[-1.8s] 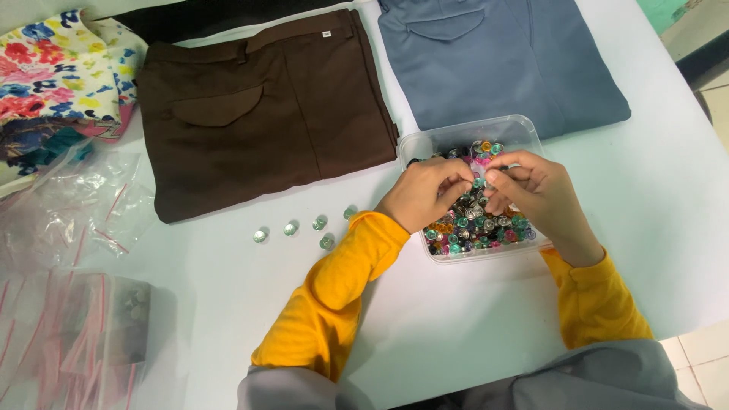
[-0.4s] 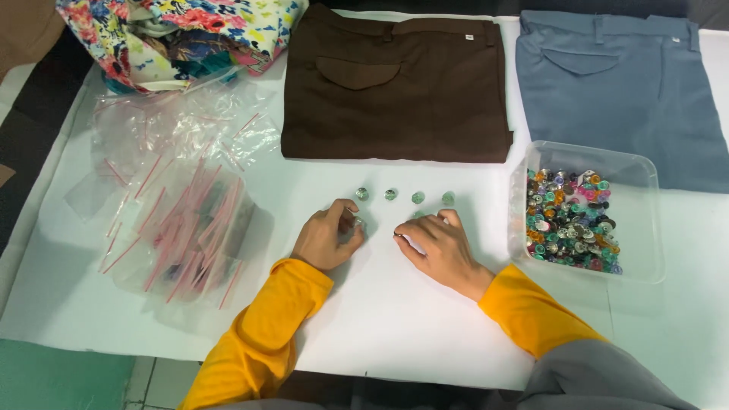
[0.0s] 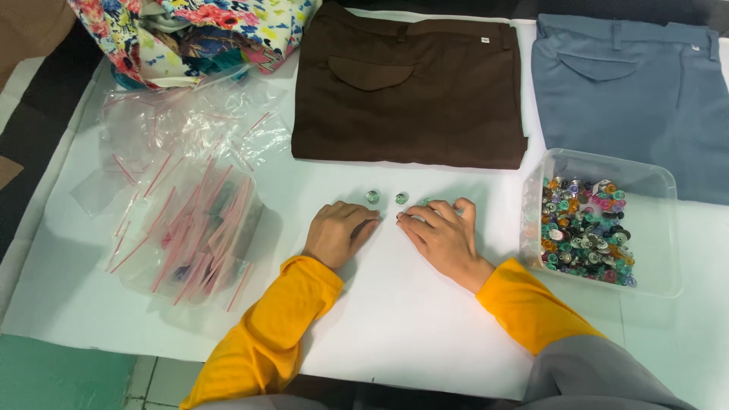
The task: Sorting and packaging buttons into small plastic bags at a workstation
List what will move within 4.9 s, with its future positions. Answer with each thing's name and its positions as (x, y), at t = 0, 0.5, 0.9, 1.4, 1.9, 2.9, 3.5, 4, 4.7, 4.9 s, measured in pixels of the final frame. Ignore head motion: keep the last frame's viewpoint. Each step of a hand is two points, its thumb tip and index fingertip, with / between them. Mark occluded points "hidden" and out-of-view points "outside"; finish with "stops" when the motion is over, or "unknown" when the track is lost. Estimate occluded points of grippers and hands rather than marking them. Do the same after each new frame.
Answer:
left hand: (373, 221)/(375, 216) (376, 223)/(372, 219) (374, 223)/(374, 215) (374, 223)/(375, 213) (397, 226)/(398, 211) (545, 217)/(545, 225) (573, 215)/(581, 188) (583, 215)/(598, 184) (604, 230)/(592, 206) (611, 219)/(600, 207)
right hand: (406, 219)/(400, 220) (407, 222)/(402, 223) (405, 221)/(403, 220) (432, 223)/(432, 219) (449, 231)/(449, 218) (576, 239)/(573, 208) (615, 221)/(609, 199) (633, 206)/(618, 199) (643, 224)/(626, 195) (635, 221)/(628, 181)

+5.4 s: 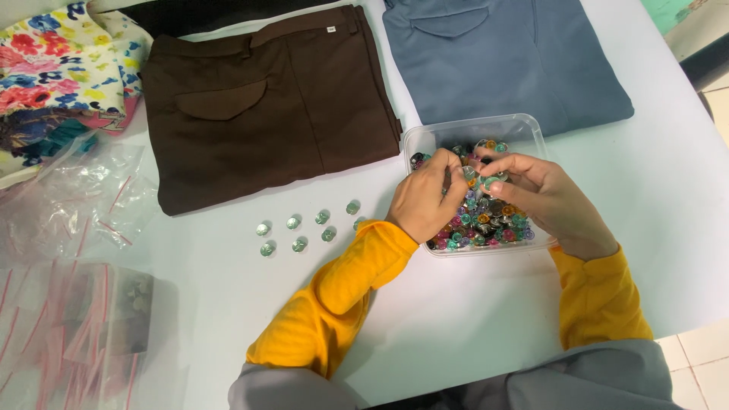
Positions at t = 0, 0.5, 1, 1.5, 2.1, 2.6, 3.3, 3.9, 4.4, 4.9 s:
small clear zip bag: hidden hidden hidden hidden hidden hidden hidden (239, 219) (233, 238) (239, 246)
pale green shiny button: hidden hidden hidden (316, 278) (212, 267) (221, 262) (211, 260) stops
pale green shiny button: hidden hidden hidden (273, 261) (227, 280) (229, 274) (228, 269) hidden hidden hidden
left hand: (458, 173)/(453, 176) (461, 187)/(464, 178) (461, 186)/(468, 164) (278, 264)/(280, 254) (229, 277)/(232, 271) (231, 271)/(230, 262) (173, 226)/(163, 216) (237, 230)/(232, 222) (191, 268)/(206, 222) (237, 261)/(195, 238)
right hand: (492, 186)/(478, 178) (483, 203)/(483, 192) (477, 182)/(476, 168) (339, 262)/(329, 264) (229, 251)/(228, 253) (235, 247)/(236, 247) (252, 237)/(247, 227) (251, 246)/(246, 201) (269, 233)/(274, 229) (273, 226)/(274, 225)

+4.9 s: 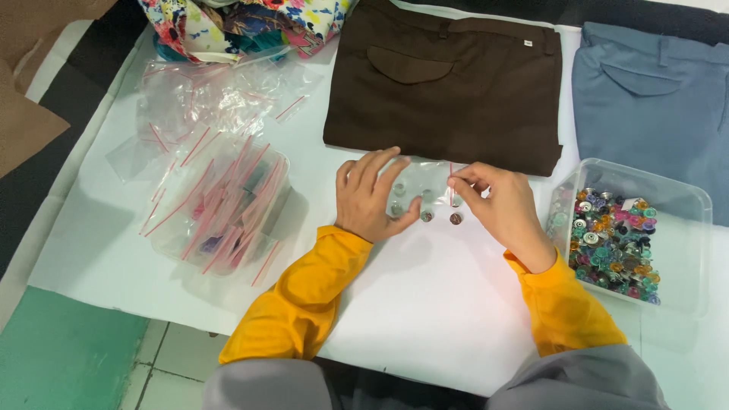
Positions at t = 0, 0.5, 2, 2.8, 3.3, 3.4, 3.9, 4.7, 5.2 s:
small clear zip bag: (424, 182) (416, 202) (417, 196) (420, 169) (413, 188) (412, 187) (391, 161) (357, 144) (395, 175)
pale green shiny button: (383, 186) (383, 186) (383, 186) (383, 186) (383, 186) (383, 186) (383, 186) (411, 176) (434, 167)
left hand: (419, 194)/(409, 158) (435, 214)/(426, 174) (431, 206)/(423, 166) (416, 188)/(378, 162) (432, 200)/(418, 157) (430, 196)/(414, 155) (405, 176)/(388, 135) (372, 152)/(344, 116) (414, 188)/(389, 141)
right hand: (455, 179)/(453, 180) (433, 198)/(435, 194) (430, 197)/(431, 206) (454, 178)/(456, 179) (430, 192)/(427, 187) (429, 189)/(425, 188) (437, 183)/(437, 153) (381, 219)/(373, 211) (438, 173)/(432, 161)

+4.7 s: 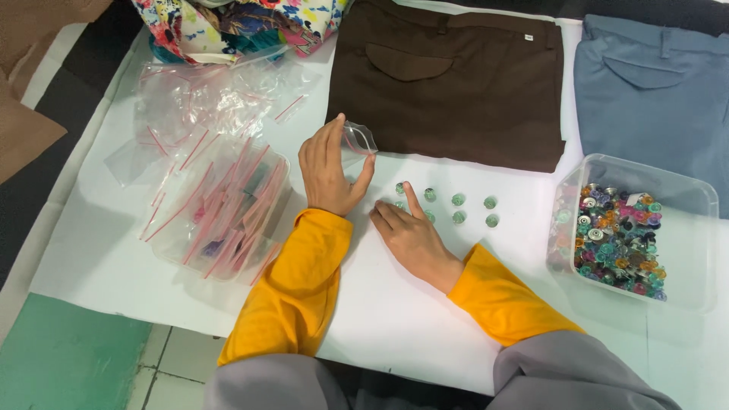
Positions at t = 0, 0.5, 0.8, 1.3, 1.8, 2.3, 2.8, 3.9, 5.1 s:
small clear zip bag: (357, 146) (396, 177) (406, 190) (364, 165) (363, 168) (402, 210) (394, 206) (385, 188) (444, 182)
pale green shiny button: (413, 178) (437, 170) (422, 180) hidden hidden hidden hidden hidden hidden
pale green shiny button: (401, 188) (401, 188) (401, 188) (401, 188) (414, 180) (433, 169) hidden hidden hidden
pale green shiny button: (429, 195) (429, 195) (429, 195) (429, 195) (429, 195) hidden hidden (437, 181) hidden
left hand: (372, 154)/(343, 118) (415, 190)/(389, 143) (428, 207)/(408, 157) (364, 156)/(355, 122) (346, 160)/(375, 129) (390, 202)/(430, 189) (387, 193)/(424, 183) (372, 171)/(413, 157) (428, 168)/(470, 167)
right hand: (382, 222)/(374, 213) (440, 175)/(434, 163) (420, 184)/(418, 170) (393, 213)/(388, 192) (411, 217)/(392, 211) (425, 181)/(433, 153) (415, 190)/(407, 181) (437, 186)/(433, 180) (468, 231)/(457, 223)

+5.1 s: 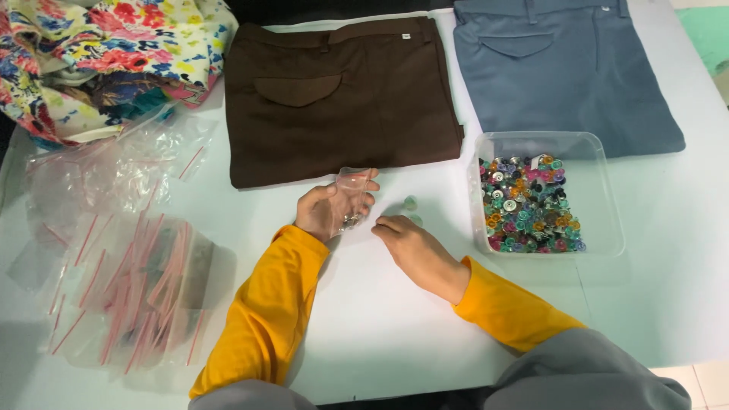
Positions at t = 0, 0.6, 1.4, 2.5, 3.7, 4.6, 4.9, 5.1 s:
small clear zip bag: (352, 197) (439, 232) (344, 172) (397, 221) (409, 203) (397, 208) stops
left hand: (330, 190)/(375, 175) (424, 244)/(442, 234) (322, 162)/(367, 141) (374, 195)/(424, 203) (403, 228)/(398, 212) (398, 228)/(387, 215) (390, 220)/(386, 210) (388, 218)/(389, 208)
right hand: (387, 238)/(374, 233) (460, 218)/(453, 224) (423, 234)/(400, 210) (414, 205)/(419, 166) (406, 211)/(402, 209) (397, 214)/(399, 203) (401, 212)/(407, 201) (403, 208)/(408, 198)

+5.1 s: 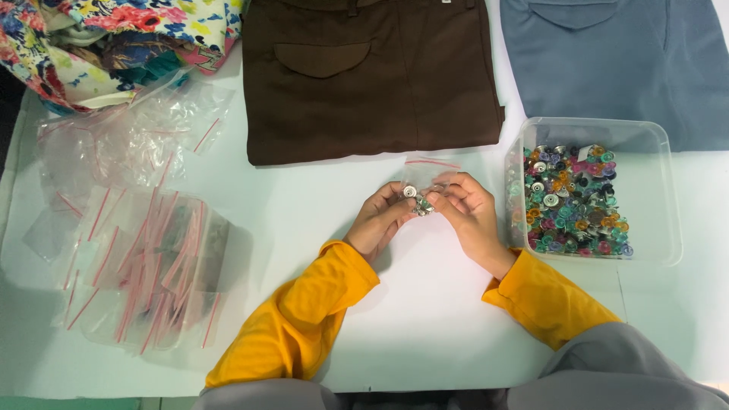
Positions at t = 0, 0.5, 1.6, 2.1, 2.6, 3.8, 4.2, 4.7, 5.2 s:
small clear zip bag: (426, 187) (418, 188) (425, 204) (437, 195) (438, 191) (415, 181) (416, 188) (423, 198) (418, 201)
left hand: (414, 203)/(415, 192) (412, 200)/(414, 193) (425, 220)/(416, 204) (418, 204)/(412, 188) (428, 214)/(428, 209) (411, 196)/(419, 199) (421, 201)/(426, 200) (423, 208)/(413, 195) (407, 200)/(411, 195)
right hand: (431, 193)/(436, 182) (436, 191)/(435, 187) (427, 202)/(429, 194) (444, 190)/(447, 178) (442, 187)/(451, 182) (438, 189)/(432, 182) (436, 195)/(431, 188) (431, 200)/(427, 196) (432, 197)/(430, 189)

